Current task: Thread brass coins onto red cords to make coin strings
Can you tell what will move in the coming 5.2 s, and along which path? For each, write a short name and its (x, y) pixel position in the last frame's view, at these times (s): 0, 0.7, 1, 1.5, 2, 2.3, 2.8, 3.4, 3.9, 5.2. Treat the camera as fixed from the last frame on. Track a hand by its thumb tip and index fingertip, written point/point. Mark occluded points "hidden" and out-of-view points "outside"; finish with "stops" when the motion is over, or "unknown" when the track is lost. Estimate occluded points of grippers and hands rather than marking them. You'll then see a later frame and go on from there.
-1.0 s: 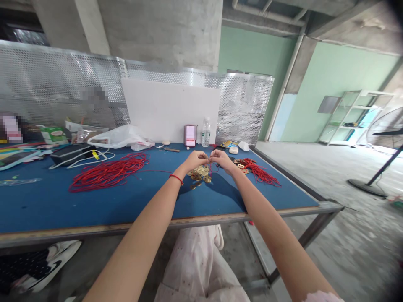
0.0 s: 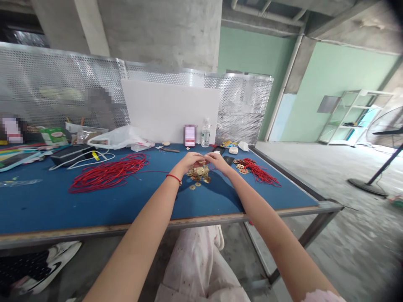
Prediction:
red cord strung with brass coins: (204, 162) (206, 162) (200, 170) (201, 168) (204, 163) (205, 163) (201, 161) (203, 159) (204, 158) (206, 159)
brass coin: hidden hidden (205, 170) (206, 167) (207, 159) (206, 162) hidden hidden hidden hidden
left hand: (208, 159)/(205, 159) (210, 162)/(207, 161) (207, 171)/(205, 169) (206, 169)/(205, 167) (207, 163)/(205, 161) (208, 162)/(205, 161) (206, 155)/(202, 155) (206, 155)/(204, 154) (207, 154)/(206, 154) (209, 157)/(206, 157)
right hand: (205, 155)/(206, 157) (209, 157)/(209, 156) (207, 173)/(206, 169) (207, 169)/(208, 170) (209, 158)/(208, 161) (207, 161)/(207, 165) (207, 159)/(207, 162) (222, 141)/(220, 146) (211, 152)/(211, 152) (209, 156)/(208, 159)

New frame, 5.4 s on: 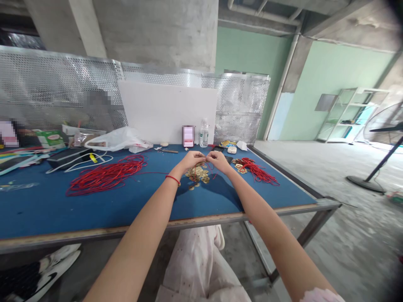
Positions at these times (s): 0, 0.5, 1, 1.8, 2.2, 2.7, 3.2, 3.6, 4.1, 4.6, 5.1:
red cord strung with brass coins: (205, 161) (205, 163) (199, 157) (195, 156) (198, 157) (200, 158) (200, 158) (200, 158) (200, 157) (201, 159) (204, 158)
left hand: (208, 160)/(206, 160) (208, 161)/(205, 161) (201, 155)/(198, 156) (199, 154)/(196, 153) (202, 154)/(199, 155) (201, 153)/(199, 156) (201, 153)/(199, 155) (202, 152)/(199, 155) (203, 153)/(199, 156) (203, 154)/(200, 156) (206, 154)/(204, 156)

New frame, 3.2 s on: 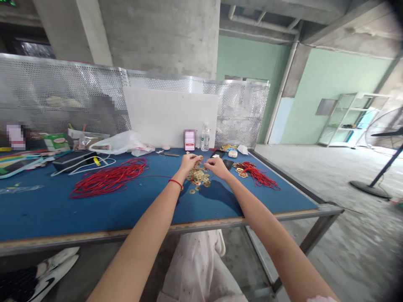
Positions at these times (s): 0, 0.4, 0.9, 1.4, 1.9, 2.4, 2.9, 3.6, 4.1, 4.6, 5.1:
red cord strung with brass coins: (201, 162) (201, 161) (201, 161) (203, 163) (205, 161) (207, 165) (208, 166) (204, 169) (206, 172) (203, 170) (203, 168)
left hand: (202, 157)/(201, 159) (204, 156)/(200, 159) (204, 156)/(200, 160) (204, 158)/(201, 160) (207, 158)/(205, 160) (212, 164)/(207, 166) (212, 164)/(208, 167) (210, 165)/(205, 167) (213, 166)/(212, 167) (211, 164)/(209, 166) (209, 164)/(205, 167)
right hand: (205, 164)/(207, 170) (207, 164)/(209, 169) (208, 163)/(210, 169) (205, 164)/(209, 170) (207, 160)/(212, 159) (207, 163)/(209, 164) (220, 156)/(224, 155) (205, 161)/(211, 167) (207, 158)/(207, 158) (210, 156)/(211, 155) (207, 164)/(207, 166)

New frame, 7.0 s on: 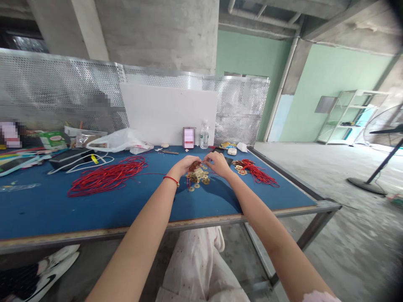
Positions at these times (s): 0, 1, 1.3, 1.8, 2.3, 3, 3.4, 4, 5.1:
left hand: (201, 162)/(200, 164) (206, 159)/(204, 161) (207, 159)/(204, 161) (207, 159)/(203, 162) (206, 159)/(204, 160) (202, 154)/(202, 155) (200, 154)/(199, 155) (199, 153)/(197, 155) (200, 157)/(199, 159)

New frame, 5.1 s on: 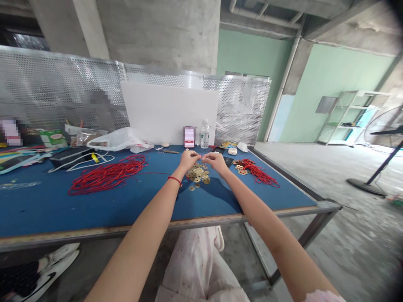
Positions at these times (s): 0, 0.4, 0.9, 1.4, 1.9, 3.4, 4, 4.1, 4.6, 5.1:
left hand: (200, 157)/(200, 159) (201, 156)/(200, 158) (204, 159)/(204, 161) (207, 161)/(207, 163) (206, 160)/(204, 161) (207, 159)/(203, 162) (210, 159)/(204, 164) (210, 160)/(203, 164) stops
right hand: (202, 159)/(202, 160) (205, 159)/(205, 162) (205, 159)/(206, 158) (207, 160)/(210, 162) (216, 153)/(218, 155) (206, 160)/(204, 165) (207, 160)/(206, 163) (207, 159)/(207, 161) (212, 155)/(211, 158) (214, 155)/(213, 158)

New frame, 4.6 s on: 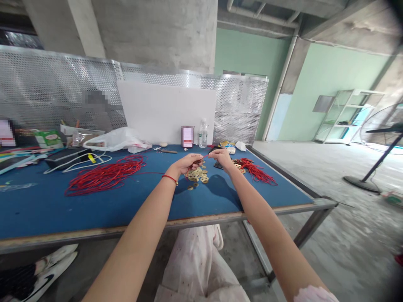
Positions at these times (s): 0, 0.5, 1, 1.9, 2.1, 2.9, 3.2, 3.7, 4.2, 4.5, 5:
red cord strung with brass coins: (201, 161) (201, 160) (202, 165) (207, 156) stops
left hand: (207, 157)/(201, 162) (205, 159)/(199, 162) (206, 162)/(200, 166) (207, 158)/(203, 161) (204, 154)/(201, 158) (208, 154)/(204, 156) (207, 154)/(205, 157) (205, 154)/(205, 160) (206, 156)/(208, 160) stops
right hand: (210, 154)/(209, 157) (212, 154)/(211, 157) (204, 162)/(203, 166) (211, 153)/(212, 154) (207, 154)/(208, 155) (207, 154)/(208, 157) stops

